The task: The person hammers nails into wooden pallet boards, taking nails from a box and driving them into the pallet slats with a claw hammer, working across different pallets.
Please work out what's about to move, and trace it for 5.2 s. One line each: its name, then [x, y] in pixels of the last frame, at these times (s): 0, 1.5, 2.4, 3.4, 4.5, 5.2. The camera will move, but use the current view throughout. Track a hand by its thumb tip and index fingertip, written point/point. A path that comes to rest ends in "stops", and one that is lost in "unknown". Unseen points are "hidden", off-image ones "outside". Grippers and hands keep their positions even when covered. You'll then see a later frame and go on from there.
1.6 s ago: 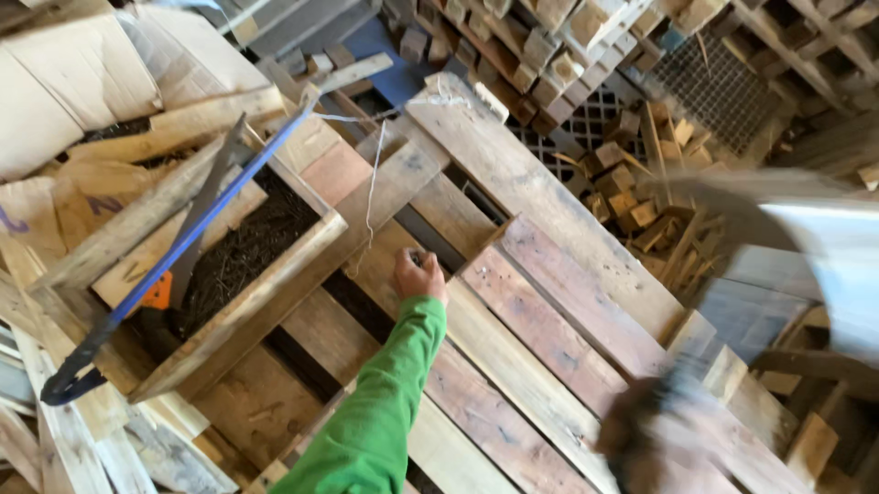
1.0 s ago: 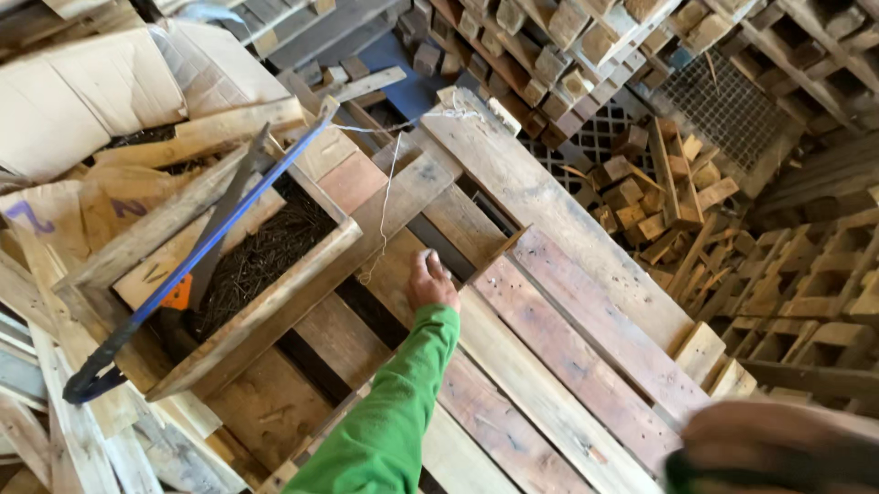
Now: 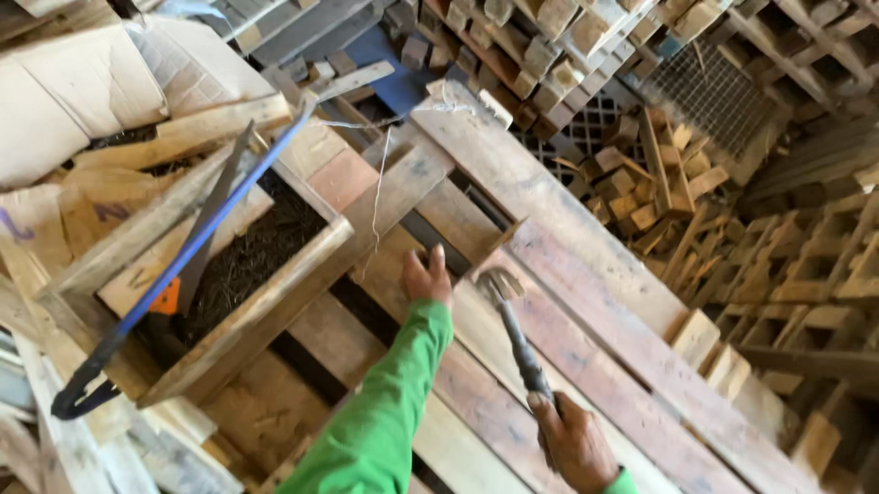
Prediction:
claw hammer with dark grip: [522, 350] [515, 400] [529, 406] [684, 470] hidden [503, 371]
handful of nails: [424, 259] [445, 302] [439, 284] [440, 279] [419, 269] [413, 301]
left hand: [441, 230]/[419, 238] [466, 292]/[466, 283] [463, 278]/[461, 278] [468, 270]/[469, 271] [424, 255]/[417, 256] [433, 285]/[433, 285]
right hand: [529, 398]/[539, 417] [513, 455]/[508, 451] [527, 453]/[519, 475] [660, 458]/[621, 420] [786, 472]/[735, 446] [514, 409]/[515, 425]

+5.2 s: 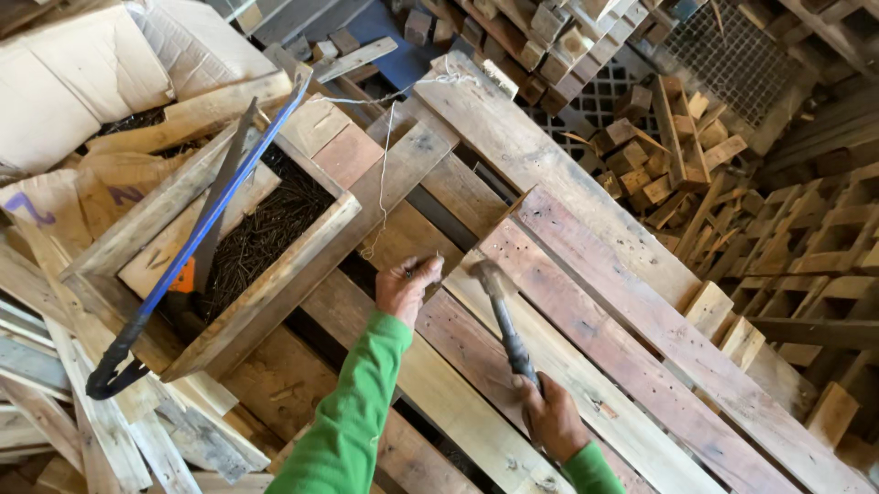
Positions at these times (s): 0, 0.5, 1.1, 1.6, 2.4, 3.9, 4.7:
claw hammer with dark grip: [511, 340] [522, 370] [526, 380] [523, 381] [547, 365] [535, 334] [593, 337]
handful of nails: [419, 273] [413, 281] [410, 294] [419, 308] [442, 290] [403, 262] [396, 257]
left hand: [438, 256]/[439, 257] [430, 265]/[431, 275] [409, 273]/[416, 279] [440, 310]/[435, 306] [462, 281]/[461, 273] [407, 244]/[405, 241] [391, 235]/[396, 233]
right hand: [523, 377]/[524, 393] [520, 423]/[515, 428] [519, 425]/[516, 438] [520, 424]/[520, 435] [536, 426]/[525, 416] [531, 359]/[523, 383] [579, 412]/[562, 422]

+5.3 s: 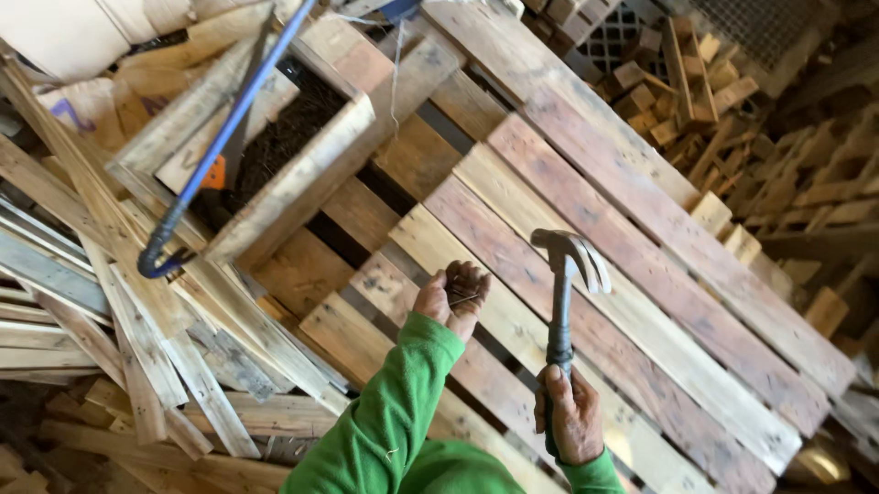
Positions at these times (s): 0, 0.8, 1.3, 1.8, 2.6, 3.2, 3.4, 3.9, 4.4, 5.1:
claw hammer with dark grip: [560, 322] [574, 427] [521, 357] [504, 348] [517, 289] [522, 300] [515, 318] [503, 329] [454, 334] [480, 316]
handful of nails: [461, 291] [505, 390] [442, 335] [398, 227] [405, 231] [381, 223] [392, 230] [383, 234] [370, 241] [377, 218]
left hand: [442, 264]/[456, 258] [502, 370]/[507, 363] [441, 310]/[445, 313] [415, 216]/[413, 211] [422, 224]/[421, 217] [398, 214]/[395, 214] [411, 222]/[410, 220] [405, 225]/[404, 223] [401, 229]/[395, 223] [403, 208]/[402, 208]
right hand: [554, 370]/[542, 386] [566, 468]/[556, 479] [510, 394]/[504, 409] [497, 390]/[496, 402] [495, 334]/[487, 346] [512, 346]/[508, 366] [510, 355]/[504, 377] [499, 366]/[494, 384] [459, 378]/[459, 381] [486, 355]/[484, 369]

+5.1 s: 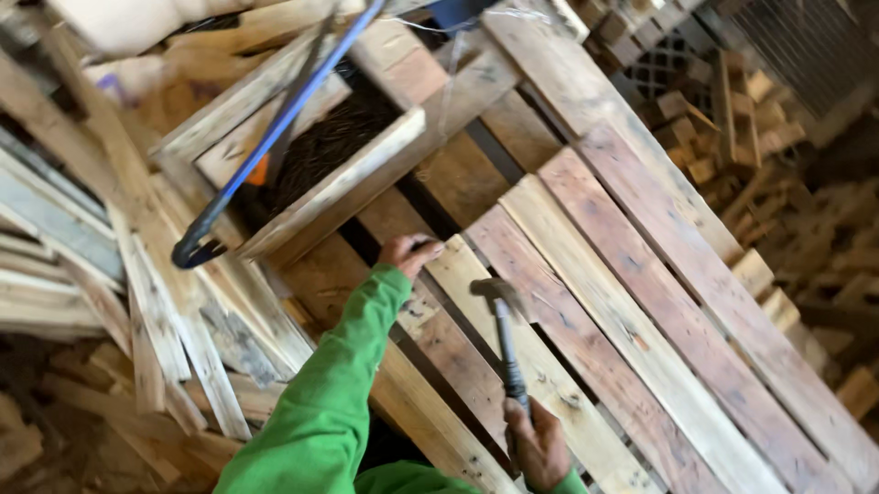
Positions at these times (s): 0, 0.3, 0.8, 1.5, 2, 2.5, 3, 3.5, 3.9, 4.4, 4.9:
claw hammer with dark grip: [510, 360] [721, 425] [719, 360] [736, 379] [747, 391] [513, 347] [526, 355] [516, 350] [511, 338] [705, 430] [688, 354]
handful of nails: [419, 247] [421, 243] [424, 242] [404, 231] [396, 242] [414, 269] [405, 259] [413, 268] [421, 273] [374, 257] [375, 243]
left hand: [448, 241]/[445, 239] [448, 238]/[448, 238] [451, 233]/[454, 233] [409, 218]/[410, 214] [394, 212]/[394, 214] [419, 253]/[419, 253] [419, 259]/[417, 252] [429, 257]/[426, 250] [441, 261]/[439, 252] [371, 243]/[368, 229] [375, 227]/[371, 215]
right hand: [512, 402]/[507, 415] [691, 435]/[691, 420] [817, 411]/[749, 389] [659, 367]/[624, 360] [619, 399]/[598, 363] [513, 390]/[505, 397] [520, 401]/[516, 395] [512, 390]/[514, 409] [500, 380]/[500, 376] [660, 418]/[620, 393] [801, 407]/[721, 387]

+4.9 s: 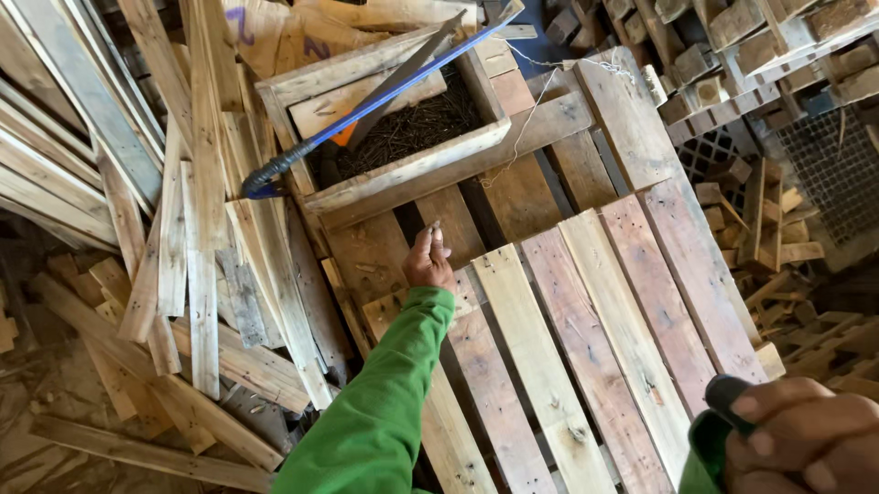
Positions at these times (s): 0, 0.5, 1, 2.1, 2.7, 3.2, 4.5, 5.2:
claw hammer with dark grip: [742, 405] [838, 446] [568, 325] [486, 414] [486, 422] [487, 416] [547, 385] [523, 398]
handful of nails: [433, 236] [429, 236] [423, 243] [419, 284] [433, 293] [432, 290] [414, 289] [414, 287]
left hand: [438, 221]/[437, 210] [433, 220]/[424, 199] [426, 214]/[422, 211] [436, 290]/[437, 279] [452, 289]/[455, 282] [450, 283]/[458, 273] [430, 286]/[428, 279] [433, 287]/[431, 283]
right hand: [852, 475]/[769, 443] outside/[818, 435] [562, 387]/[551, 398] [483, 459]/[473, 478] [475, 467]/[471, 472] [481, 453]/[472, 474] [537, 427]/[508, 461] [506, 437]/[477, 468]

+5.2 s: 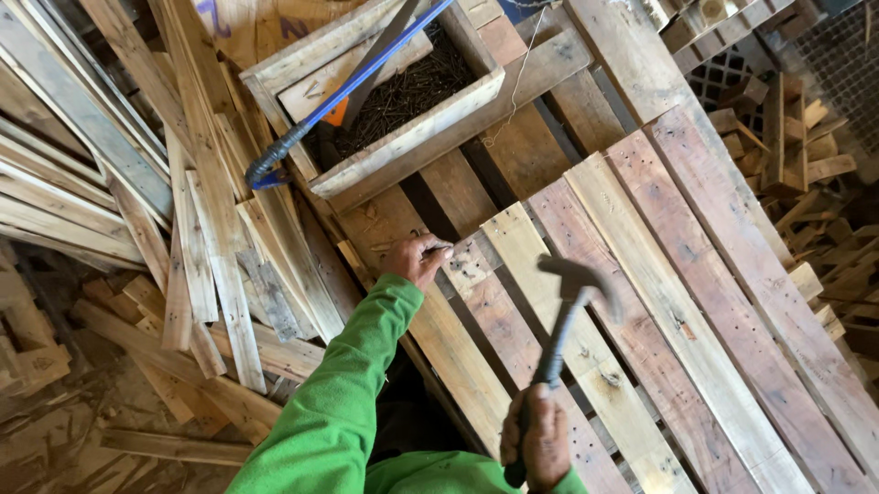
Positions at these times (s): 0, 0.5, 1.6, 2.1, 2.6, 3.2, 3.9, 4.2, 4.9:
claw hammer with dark grip: [556, 343] [669, 398] hidden [808, 333] [530, 327] [542, 375] [527, 340] [493, 315] [531, 298]
handful of nails: [431, 252] [433, 244] [412, 228] [399, 235] [389, 238] [416, 273] [429, 269] [432, 271] [382, 253]
left hand: [450, 249]/[448, 247] [454, 241]/[453, 237] [420, 217]/[417, 192] [403, 207]/[405, 203] [401, 215]/[400, 214] [432, 266]/[432, 258] [445, 255]/[444, 243] [444, 258]/[445, 245] [386, 239]/[377, 237]
right hand: [544, 382]/[520, 415] [820, 421]/[730, 392] [871, 409]/[782, 385] [698, 366]/[656, 335] [526, 379]/[525, 383] [521, 414]/[522, 401] [527, 384]/[522, 393] [510, 361]/[512, 370] [553, 339]/[552, 357]

